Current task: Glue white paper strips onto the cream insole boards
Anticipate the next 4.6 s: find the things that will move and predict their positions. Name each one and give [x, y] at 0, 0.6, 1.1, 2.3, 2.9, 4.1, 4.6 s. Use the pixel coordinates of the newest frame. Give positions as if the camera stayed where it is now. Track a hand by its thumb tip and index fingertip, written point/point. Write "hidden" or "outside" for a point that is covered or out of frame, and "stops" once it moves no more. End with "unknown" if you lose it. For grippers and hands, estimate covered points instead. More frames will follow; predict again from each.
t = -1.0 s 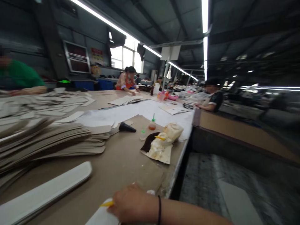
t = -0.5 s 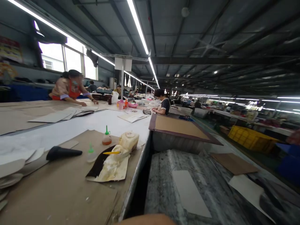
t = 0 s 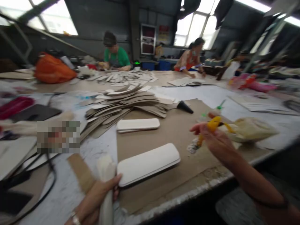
yellow-handled glue brush: [206, 131] [143, 159] [140, 160] [179, 148] [150, 164] [164, 158] [178, 151]
bundle of white paper strips: hidden [97, 205] [97, 206] [103, 188] [104, 191] [102, 197] [105, 189]
right hand: [197, 125]/[189, 133] [138, 152]/[141, 157] [133, 154]/[139, 159] [173, 144]/[175, 147] [148, 160]/[147, 164] [157, 153]/[160, 157] [171, 148]/[172, 151]

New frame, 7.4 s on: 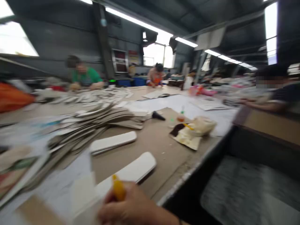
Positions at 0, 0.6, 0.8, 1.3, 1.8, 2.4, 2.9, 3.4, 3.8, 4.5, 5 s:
yellow-handled glue brush: [119, 191] [119, 198] [116, 201] [124, 212] [135, 181] [109, 180] [105, 184] [110, 184] [150, 155] [150, 153] [155, 155]
bundle of white paper strips: [87, 200] outside outside outside outside outside outside outside [70, 208] [72, 205] [67, 210]
single white paper strip: hidden hidden hidden [108, 215] outside [128, 186] [124, 177] [121, 178] [127, 178] [125, 180] [123, 176]
cream insole board: [129, 173] [129, 173] [129, 173] [129, 173] [129, 173] [129, 173] [129, 173] [129, 173] [129, 173] [129, 173] [123, 177]
left hand: [141, 190]/[138, 208] [108, 214]/[113, 217] [108, 217]/[109, 210] [105, 224]/[115, 215] outside [84, 205]/[86, 208] [86, 205]/[87, 209] [93, 200]/[87, 210] [93, 196]/[85, 217] [93, 196]/[87, 217] [91, 197]/[86, 213]
right hand: [89, 217]/[102, 217] [91, 224]/[103, 213] [99, 209]/[105, 216] [102, 214]/[109, 220] [118, 177]/[126, 183] [103, 191]/[108, 190] [102, 191]/[107, 189] [111, 186]/[115, 183] [146, 156]/[149, 158] [148, 154]/[150, 154] [149, 156]/[152, 160]

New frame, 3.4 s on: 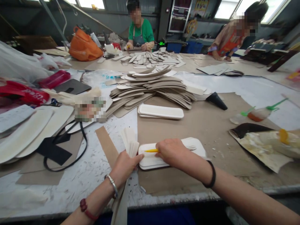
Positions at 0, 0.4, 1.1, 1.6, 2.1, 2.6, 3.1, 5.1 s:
yellow-handled glue brush: [157, 151] [205, 147] [203, 144] [213, 150] [219, 155] [229, 167] [232, 173] [226, 150]
bundle of white paper strips: [127, 164] [130, 152] [131, 150] [129, 153] [118, 163] [116, 169] [117, 167] hidden
single white paper strip: [169, 152] [170, 153] [167, 154] [170, 152] [170, 153] [168, 161] [163, 170] [165, 147]
cream insole board: [171, 153] [171, 153] [171, 153] [171, 152] [169, 152] [168, 161] [164, 170] [166, 146]
left hand: [143, 155]/[140, 159] [146, 154]/[138, 164] [146, 153]/[139, 164] [145, 154]/[139, 162] [135, 155]/[130, 161] [137, 164]/[133, 158] [138, 166]/[131, 163] unknown
right hand: [159, 154]/[162, 152] [199, 145]/[200, 148] [200, 144]/[203, 145] [204, 147]/[204, 153] [200, 145]/[205, 148] [206, 153]/[212, 160] [213, 159]/[217, 168] [212, 134]/[208, 146]

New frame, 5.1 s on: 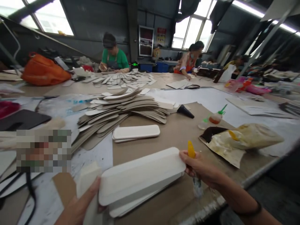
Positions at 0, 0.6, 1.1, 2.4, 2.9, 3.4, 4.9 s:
yellow-handled glue brush: [194, 166] [178, 146] [179, 148] [197, 177] [144, 224] [145, 217] [264, 183]
bundle of white paper strips: hidden [89, 176] [89, 208] [98, 209] [97, 212] [96, 215] hidden
single white paper strip: [142, 177] [142, 156] [136, 158] stops
cream insole board: [142, 176] [142, 156] [136, 158] stops
right hand: [179, 153]/[181, 163] [162, 144]/[173, 149] [173, 137]/[170, 149] [180, 169]/[187, 172] [128, 211]/[137, 215] [131, 205]/[135, 211] [274, 166]/[266, 180]

